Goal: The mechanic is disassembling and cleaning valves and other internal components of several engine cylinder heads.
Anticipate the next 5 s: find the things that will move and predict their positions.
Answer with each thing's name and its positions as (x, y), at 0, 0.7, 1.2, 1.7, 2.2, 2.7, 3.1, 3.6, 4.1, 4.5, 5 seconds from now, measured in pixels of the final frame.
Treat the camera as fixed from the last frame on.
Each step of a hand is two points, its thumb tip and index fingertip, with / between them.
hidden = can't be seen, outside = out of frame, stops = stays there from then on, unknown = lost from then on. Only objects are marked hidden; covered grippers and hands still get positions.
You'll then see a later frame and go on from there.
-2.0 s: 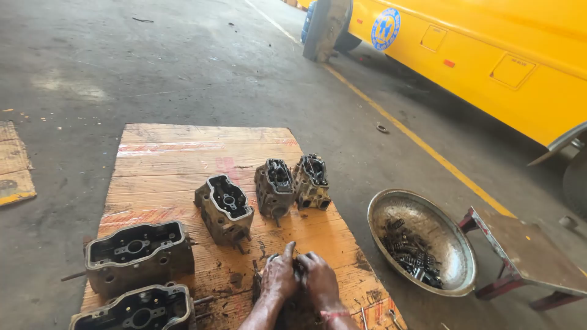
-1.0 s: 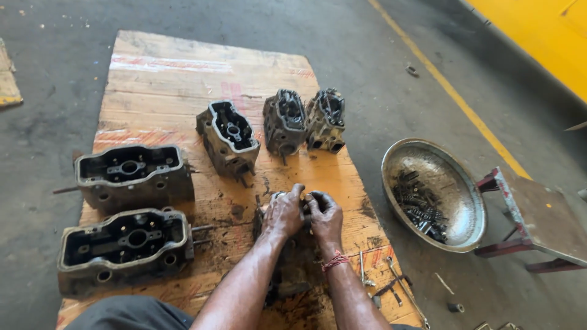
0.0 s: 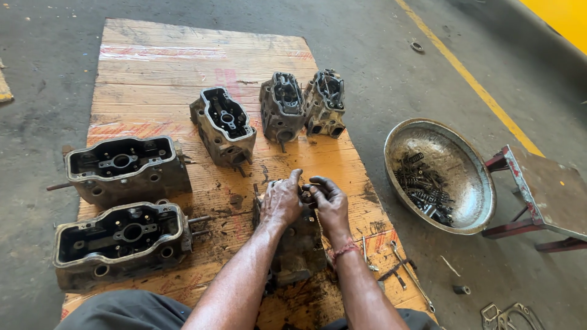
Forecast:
left hand: (294, 195)/(298, 169) (299, 194)/(298, 168) (293, 192)/(298, 167) (299, 192)/(300, 168) (295, 190)/(300, 168) (298, 188)/(300, 166) (294, 188)/(300, 166) (308, 198)/(304, 169) (307, 198)/(307, 183) (303, 193)/(304, 179) (304, 193)/(306, 179)
right hand: (312, 188)/(310, 180) (310, 194)/(300, 189) (313, 180)/(311, 177) (309, 193)/(301, 190) (312, 180)/(310, 175) (310, 185)/(302, 176) (312, 191)/(310, 180) (317, 190)/(313, 183) stops

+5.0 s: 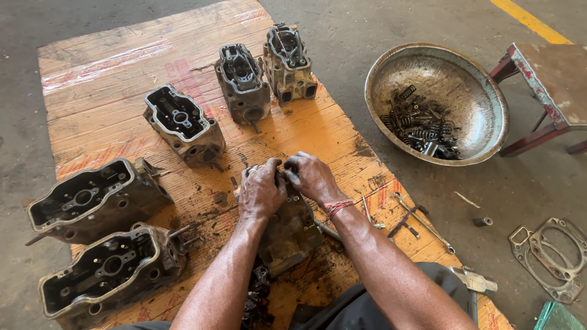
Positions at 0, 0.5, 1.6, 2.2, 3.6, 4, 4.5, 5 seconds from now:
right hand: (286, 173)/(287, 166) (286, 171)/(286, 166) (286, 172)/(288, 166) (287, 170)/(288, 165) (349, 227)/(346, 226) (352, 227)/(350, 223) (357, 219)/(357, 220) (361, 215)/(359, 214)

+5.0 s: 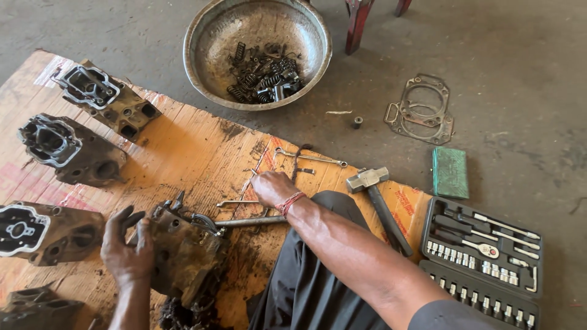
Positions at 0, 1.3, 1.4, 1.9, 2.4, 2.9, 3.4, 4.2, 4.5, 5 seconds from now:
grimy cylinder head with round holes and studs: (182, 255) (172, 239) stops
steel slide hammer puller: hidden hidden hidden hidden hidden (418, 187) (244, 181) (140, 214) (137, 216) (112, 212)
right hand: (266, 191)/(265, 190) outside outside (357, 235)/(358, 217) (387, 228)/(376, 213) (426, 185)/(411, 190) (239, 187)/(241, 160) (138, 229)/(130, 204) (138, 234)/(126, 210) (139, 236)/(128, 212)

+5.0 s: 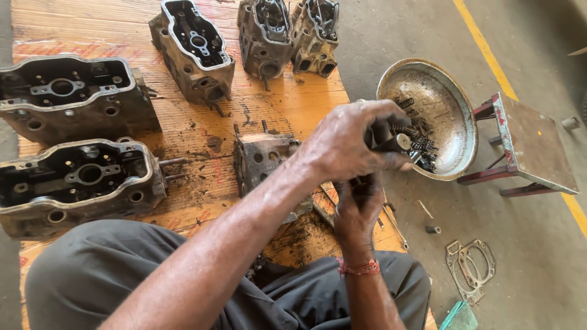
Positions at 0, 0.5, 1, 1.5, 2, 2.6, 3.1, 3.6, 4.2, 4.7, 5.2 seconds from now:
steel slide hammer puller: (378, 154) (378, 157) (380, 162) (381, 164) (382, 163) (372, 162) (365, 162) (367, 150) (347, 140) (376, 149) (382, 153)
left hand: (410, 171)/(408, 123) (400, 165)/(405, 126) (397, 173)/(412, 137) (409, 164)/(406, 128) (408, 172)/(412, 132) (431, 149)/(430, 126) (414, 139)/(421, 130) (456, 153)/(440, 148) (416, 126)/(395, 108) (391, 123)/(379, 92) (403, 121)/(389, 117)
right hand: (337, 173)/(353, 153) (343, 178)/(356, 161) (341, 194)/(343, 182) (333, 184)/(348, 171) (334, 185)/(354, 163) (318, 195)/(343, 170) (312, 190)/(325, 173) (311, 185)/(337, 161) (310, 189)/(327, 155) (347, 181)/(354, 158) (354, 181)/(359, 162)

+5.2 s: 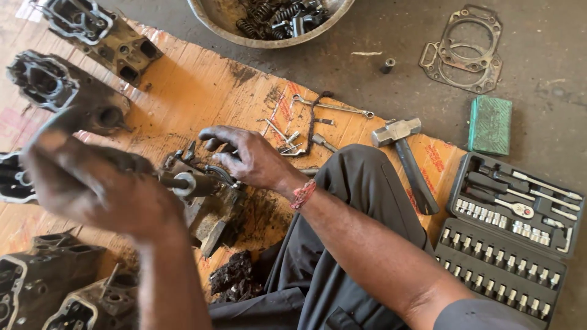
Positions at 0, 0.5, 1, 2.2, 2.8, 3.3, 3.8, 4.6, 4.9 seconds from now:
grimy cylinder head with round holes and studs: (202, 206) (202, 206) (202, 206) (202, 206) (202, 206) (202, 206) (202, 206) (190, 205) (198, 203)
steel slide hammer puller: (133, 171) (145, 163) (139, 172) (137, 163) (136, 168) (137, 174) (142, 172) (196, 176) (201, 182)
left hand: (76, 150)/(94, 137) (58, 140)/(88, 120) (80, 134)/(132, 133) (62, 128)/(92, 123) (110, 124)/(128, 111) (128, 130)/(127, 120) (126, 121)/(124, 120) (165, 204)/(131, 206) (181, 205)/(138, 201)
right hand: (217, 156)/(203, 135) (218, 157)/(204, 135) (219, 157)/(206, 133) (221, 156)/(207, 131) (216, 156)/(202, 133) (213, 162)/(200, 135) (215, 162)/(202, 136) (180, 205)/(185, 186) (180, 202)/(182, 197)

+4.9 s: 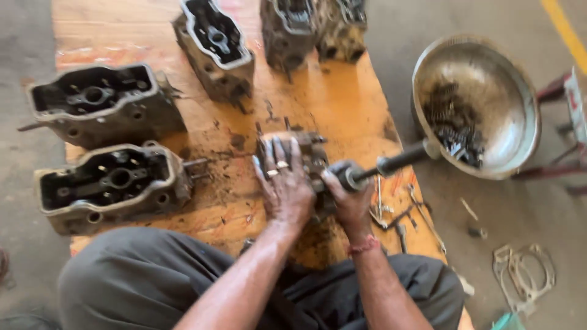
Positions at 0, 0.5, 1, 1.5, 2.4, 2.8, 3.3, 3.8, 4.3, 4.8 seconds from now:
grimy cylinder head with round holes and studs: (293, 174) (296, 180) (299, 180) (290, 162) (291, 176) (296, 178) (301, 176) (299, 183) (308, 183) (308, 183)
steel slide hammer puller: (358, 176) (368, 172) (375, 176) (360, 159) (372, 172) (369, 167) (360, 176) (501, 185) (465, 237) (445, 234)
left hand: (303, 168)/(289, 137) (309, 177)/(293, 142) (309, 177)/(294, 140) (309, 160)/(285, 129) (311, 208)/(294, 179) (316, 225)/(300, 197) (311, 169)/(296, 142) (309, 178)/(292, 150) (357, 254)/(359, 228) (369, 253)/(371, 231)
right hand: (325, 171)/(331, 170) (334, 173)/(343, 172) (334, 167)/(337, 169) (344, 166)/(352, 167) (350, 179)/(358, 181) (353, 177)/(363, 176) (329, 173)/(335, 174) (460, 166)/(479, 168) (484, 224)/(476, 230) (453, 219)/(448, 227)

